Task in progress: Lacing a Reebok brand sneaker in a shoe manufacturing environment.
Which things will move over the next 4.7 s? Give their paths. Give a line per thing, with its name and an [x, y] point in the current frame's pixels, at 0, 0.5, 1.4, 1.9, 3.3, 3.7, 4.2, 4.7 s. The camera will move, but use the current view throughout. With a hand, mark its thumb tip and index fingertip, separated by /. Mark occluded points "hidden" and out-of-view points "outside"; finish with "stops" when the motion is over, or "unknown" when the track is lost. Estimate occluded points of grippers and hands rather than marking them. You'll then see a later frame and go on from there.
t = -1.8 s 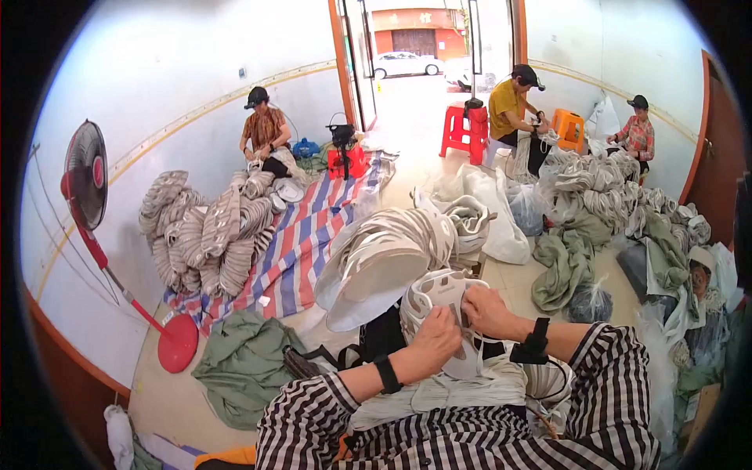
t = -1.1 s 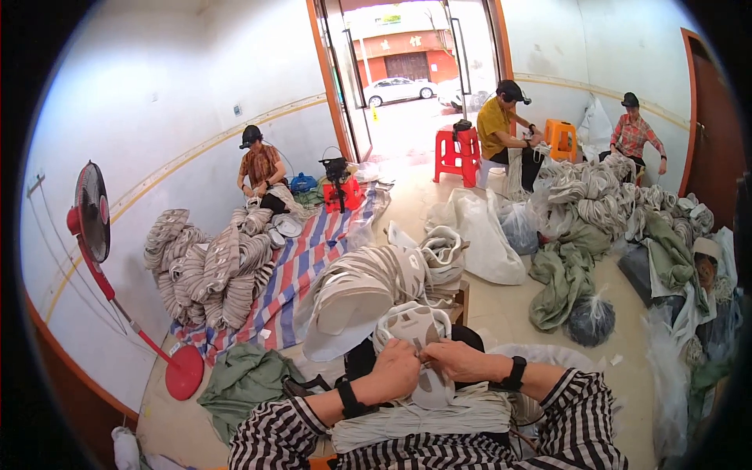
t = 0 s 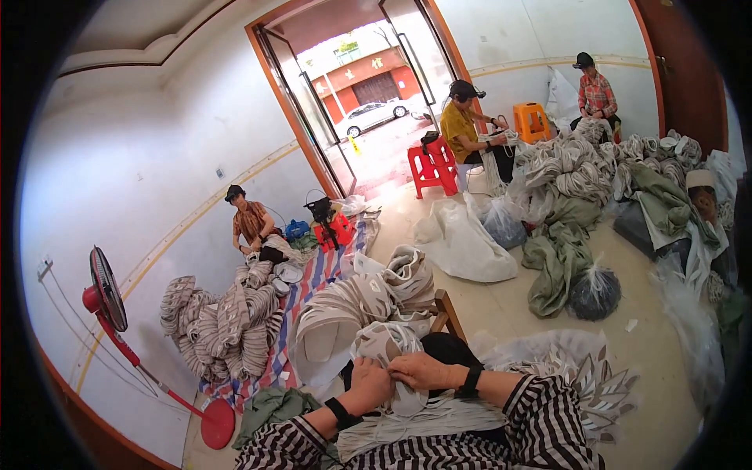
white and tan Reebok sneaker upper: [392, 362] [393, 361] [394, 364] [394, 364] [387, 361] [383, 366] [370, 359] [372, 359]
flat white shoelace: [388, 367] [389, 370] [390, 372] [391, 373] [382, 364] [360, 381] [370, 352] [368, 362]
left hand: [389, 379]/[380, 376] [390, 376]/[384, 376] [387, 377]/[383, 379] [385, 375]/[384, 375] [381, 361]/[383, 364] [312, 416]/[316, 416] [343, 316]/[349, 314] [351, 306]/[360, 307]
right hand: [392, 375]/[388, 371] [393, 373]/[391, 369] [394, 372]/[393, 368] [395, 372]/[393, 368] [356, 315]/[356, 317] [361, 325]/[359, 328] [365, 318]/[364, 318] [363, 310]/[360, 307]

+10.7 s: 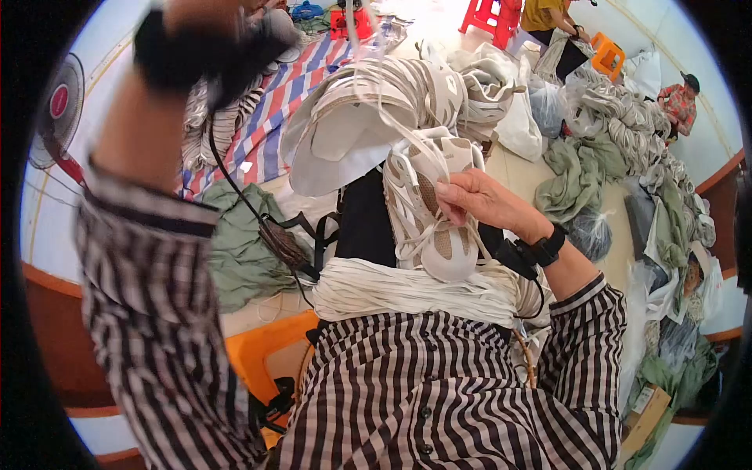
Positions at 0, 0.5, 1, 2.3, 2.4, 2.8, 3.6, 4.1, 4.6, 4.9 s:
flat white shoelace: [417, 147] [423, 159] [442, 187] [454, 197] [454, 197] [452, 205] [448, 205] [450, 211] stops
right hand: [438, 200]/[447, 219] [427, 177]/[451, 209] outside [475, 126]/[475, 143] [469, 129]/[468, 147] [461, 134]/[453, 138] stops

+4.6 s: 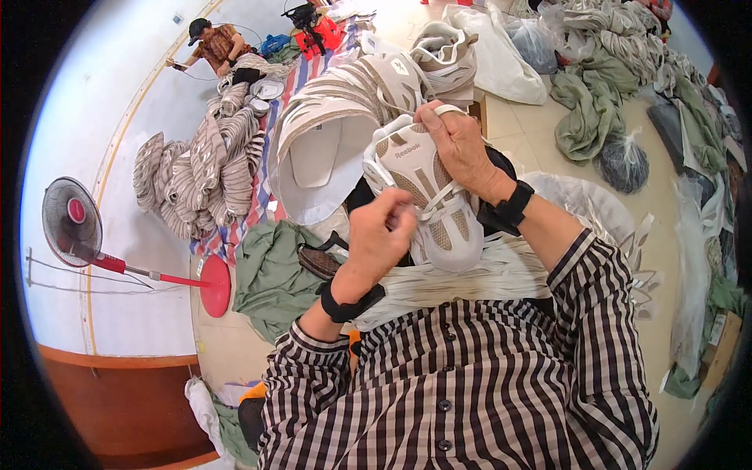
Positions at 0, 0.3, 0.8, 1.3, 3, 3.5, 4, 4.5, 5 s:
white and tan Reebok sneaker upper: [424, 186] [422, 186] [421, 187] [427, 183] [433, 172] [446, 210] [434, 191] [455, 190] [446, 189]
flat white shoelace: [439, 197] [444, 196] [439, 198] [464, 192] [360, 118] [432, 139] [449, 196] [464, 205] [460, 199]
left hand: [412, 212]/[412, 201] [429, 210]/[410, 219] [420, 226]/[418, 231] [419, 223]/[422, 231] [475, 248]/[479, 240] [454, 166]/[457, 165] [206, 196]/[218, 200] [295, 278]/[299, 285] [407, 226]/[407, 212]
right hand: [423, 113]/[419, 121] [423, 114]/[420, 125] [431, 108]/[422, 119] [636, 92]/[608, 115] [139, 150]/[140, 130] unknown

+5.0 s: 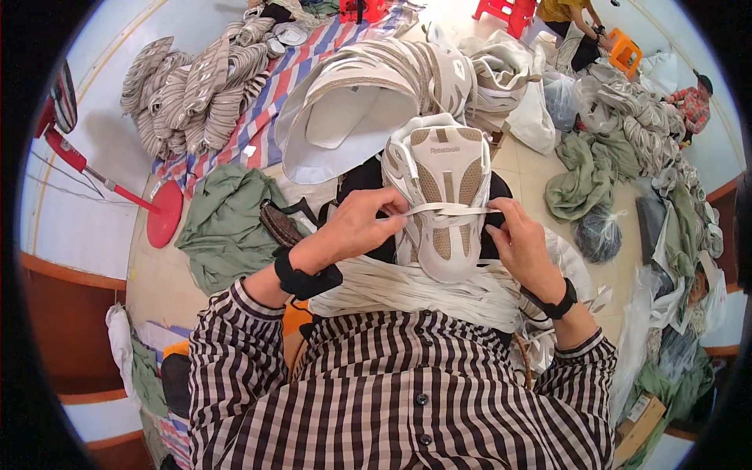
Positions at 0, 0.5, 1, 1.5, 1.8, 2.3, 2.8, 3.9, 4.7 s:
flat white shoelace: [451, 210] [452, 212] [454, 208] [456, 205] [453, 205] [456, 208] [449, 206] [445, 206] [435, 204]
left hand: [403, 220]/[407, 205] [389, 196]/[394, 189] [359, 196]/[370, 189] [346, 183]/[357, 175] [313, 198]/[326, 187] [281, 216]/[291, 203] [147, 221]/[147, 220] [109, 283]/[109, 285] [123, 264]/[119, 259]
right hand: [493, 230]/[492, 207] [505, 223]/[506, 222] [529, 166]/[524, 163] [533, 157]/[530, 147] [572, 154]/[568, 146] [587, 161]/[587, 155] [700, 225]/[701, 217] [728, 296]/[731, 291] [482, 201]/[486, 202]

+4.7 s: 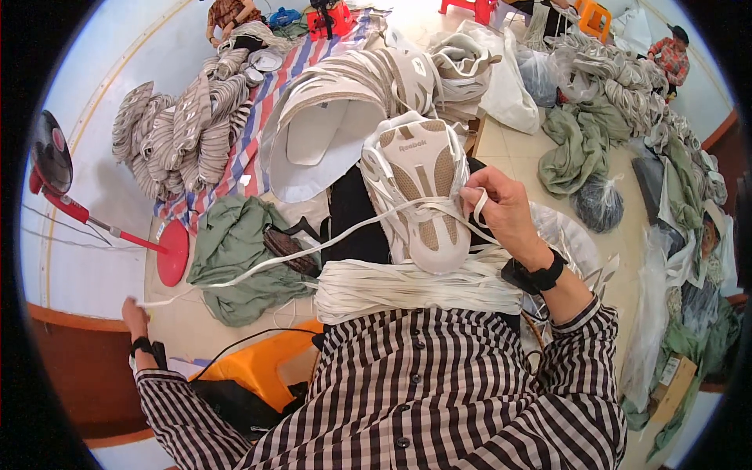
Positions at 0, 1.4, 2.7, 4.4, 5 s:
flat white shoelace: [425, 203] [430, 205] [434, 207] [443, 205] [447, 215]
left hand: [140, 305]/[135, 301] [394, 214]/[397, 205] [399, 215]/[401, 208] [401, 215]/[408, 207] [411, 209]/[408, 205]
right hand: [463, 193]/[468, 192] [462, 194]/[473, 196] [467, 194]/[476, 197] [489, 169]/[483, 157] [468, 197]/[469, 191]

